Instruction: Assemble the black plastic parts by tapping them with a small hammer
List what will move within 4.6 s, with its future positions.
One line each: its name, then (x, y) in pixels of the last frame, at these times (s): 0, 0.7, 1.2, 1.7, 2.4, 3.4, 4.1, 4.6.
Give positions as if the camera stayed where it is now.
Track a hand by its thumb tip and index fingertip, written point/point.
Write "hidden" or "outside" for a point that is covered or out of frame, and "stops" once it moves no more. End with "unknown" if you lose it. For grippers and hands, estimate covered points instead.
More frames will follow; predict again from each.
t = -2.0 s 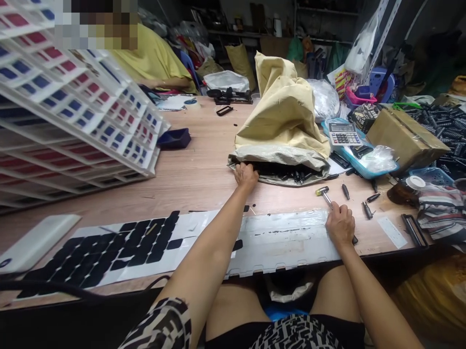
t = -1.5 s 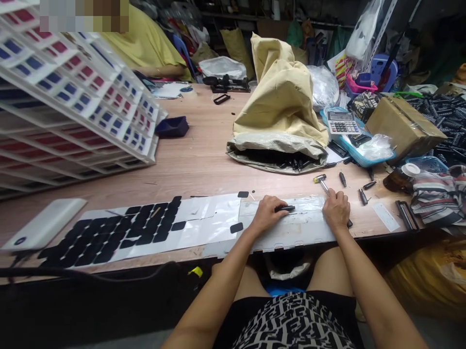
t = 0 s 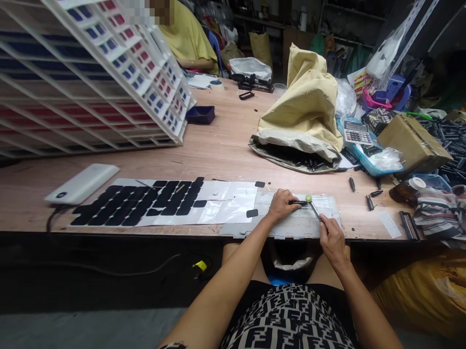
small hammer with yellow tip: (318, 216) (339, 199) (340, 199) (339, 199) (339, 198) (326, 204) (312, 212) (337, 200)
black plastic part: (297, 203) (298, 212) hidden hidden hidden hidden hidden hidden
black plastic part: hidden hidden hidden hidden (271, 155) (297, 199) stops
left hand: (300, 205)/(299, 201) (301, 218)/(300, 214) (301, 257)/(302, 245) (273, 155)/(271, 152) (275, 158)/(273, 155) (295, 203)/(296, 198) stops
right hand: (323, 223)/(319, 214) (341, 203)/(341, 197) (341, 204)/(341, 197) (341, 203)/(341, 197) (341, 204)/(341, 197) (329, 211)/(325, 204) (316, 220)/(312, 212) (339, 206)/(338, 200)

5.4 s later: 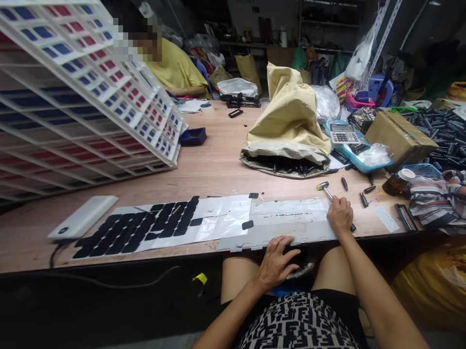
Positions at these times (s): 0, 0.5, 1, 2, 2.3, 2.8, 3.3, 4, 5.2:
small hammer with yellow tip: (333, 201) (331, 199) (331, 201) (303, 223) (310, 220) (326, 208) (334, 201) stops
black plastic part: hidden hidden (284, 190) (292, 208) (292, 208) (293, 209) (292, 206) hidden hidden
left hand: (296, 264)/(299, 252) (275, 168)/(272, 169) (285, 193)/(283, 191) (293, 212)/(293, 208) (294, 212)/(293, 207) (293, 212)/(293, 208) (290, 206)/(291, 209) (297, 265)/(298, 256) (286, 199)/(284, 198)
right hand: (334, 204)/(334, 198) (334, 204)/(333, 198) (333, 204)/(333, 199) (310, 228)/(304, 221) (314, 227)/(309, 219) (329, 213)/(326, 207) (336, 206)/(336, 200) stops

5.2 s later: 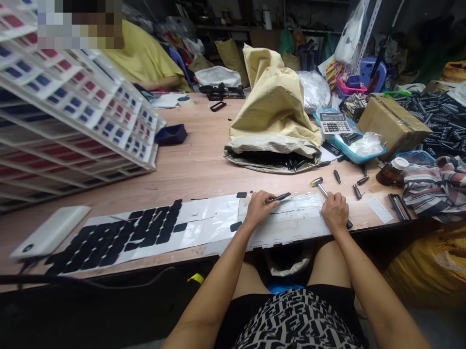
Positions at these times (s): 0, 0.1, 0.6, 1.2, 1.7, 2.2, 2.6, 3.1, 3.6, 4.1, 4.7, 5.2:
small hammer with yellow tip: (326, 196) (326, 196) (316, 200) (295, 213) (313, 203) (329, 191) (329, 192) (329, 193) (328, 194) (328, 192) (320, 193) (295, 213)
black plastic part: (280, 197) (282, 202) (282, 203) (279, 203) (281, 204) (282, 204) (275, 246) hidden hidden hidden hidden hidden
left hand: (276, 197)/(274, 195) (277, 205)/(277, 202) (279, 208)/(278, 203) (280, 206)/(279, 202) (280, 206)/(279, 204) (278, 205)/(278, 208) (284, 242)/(284, 244) (291, 209)/(288, 206) (300, 167)/(293, 167) (282, 204)/(282, 200) stops
right hand: (328, 200)/(328, 196) (328, 200)/(328, 196) (319, 206)/(315, 197) (299, 220)/(294, 211) (317, 208)/(313, 200) (330, 193)/(330, 188) (331, 195)/(331, 190) (330, 196)/(331, 190) (329, 197)/(329, 191) (329, 196)/(330, 191) (322, 198)/(319, 190) (300, 218)/(295, 210)

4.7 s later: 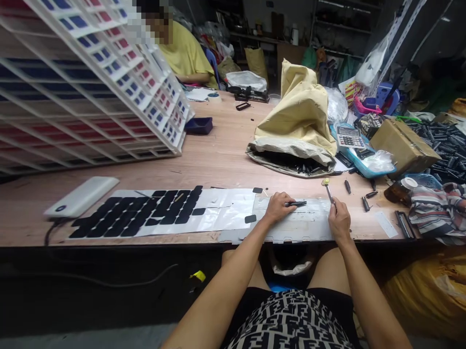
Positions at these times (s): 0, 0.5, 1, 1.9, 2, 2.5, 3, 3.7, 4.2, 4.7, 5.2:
small hammer with yellow tip: (332, 201) (308, 215) (326, 208) (340, 202) (339, 203) (338, 204) (339, 202) (319, 213) (312, 218) (341, 204) (342, 204)
black plastic part: hidden hidden hidden hidden hidden hidden (300, 187) (297, 207) (297, 207) (298, 208) (298, 232)
left hand: (295, 207)/(296, 203) (295, 206)/(296, 202) (295, 206)/(296, 202) (295, 260)/(301, 252) (300, 258)/(303, 249) (306, 170)/(302, 172) (299, 191)/(298, 189) (297, 210)/(297, 205) (297, 210)/(298, 205) (297, 211)/(297, 207) (299, 236)/(299, 230)
right hand: (333, 206)/(331, 198) (312, 221)/(308, 212) (329, 213)/(326, 205) (341, 205)/(341, 200) (340, 205)/(340, 199) (339, 207)/(340, 200) (340, 206)/(340, 200) (323, 217)/(319, 210) (316, 225)/(311, 218) (341, 208)/(340, 201) (344, 205)/(344, 200)

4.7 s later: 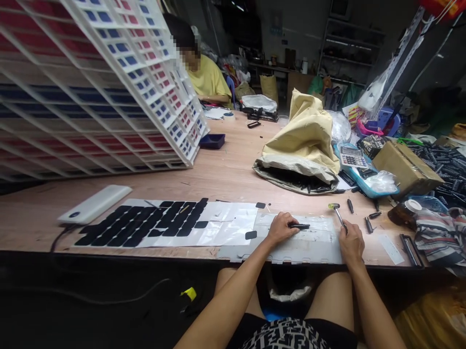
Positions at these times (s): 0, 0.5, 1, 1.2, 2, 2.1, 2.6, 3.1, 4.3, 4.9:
small hammer with yellow tip: (343, 224) (344, 224) (345, 222) (344, 224) (343, 224) (343, 224) (343, 224) (345, 222) (311, 238) (312, 240)
black plastic part: (299, 226) (298, 252) hidden hidden hidden hidden hidden hidden hidden hidden
left hand: (297, 229)/(298, 225) (299, 257)/(299, 251) (293, 282)/(299, 277) (300, 272)/(299, 269) (319, 197)/(317, 193) (319, 196)/(317, 194) (321, 197)/(321, 194) (298, 228)/(298, 226) stops
right hand: (343, 228)/(342, 221) (346, 225)/(346, 220) (346, 226)/(346, 221) (346, 226)/(346, 221) (344, 227)/(344, 221) (344, 227)/(344, 221) (344, 226)/(345, 221) (345, 224)/(346, 219) (314, 245)/(308, 236) (317, 245)/(310, 236)

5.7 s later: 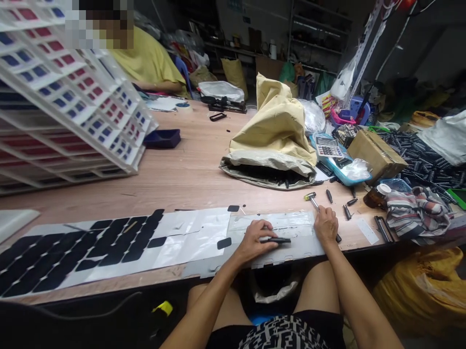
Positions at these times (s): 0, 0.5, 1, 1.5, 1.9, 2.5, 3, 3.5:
small hammer with yellow tip: (319, 211) (320, 211) (320, 210) (318, 211) (319, 211) (292, 226) (293, 229) (316, 215)
black plastic part: hidden hidden hidden (282, 184) (276, 219) stops
left hand: (277, 244)/(277, 239) (279, 280)/(282, 269) (288, 185)/(285, 185) (284, 188)/(281, 189) (277, 222)/(278, 218) stops
right hand: (321, 213)/(319, 207) (321, 212)/(320, 207) (321, 213)/(319, 207) (320, 214)/(319, 207) (319, 212)/(319, 206) (297, 230)/(292, 223) (297, 233)/(293, 226) (317, 217)/(315, 212)

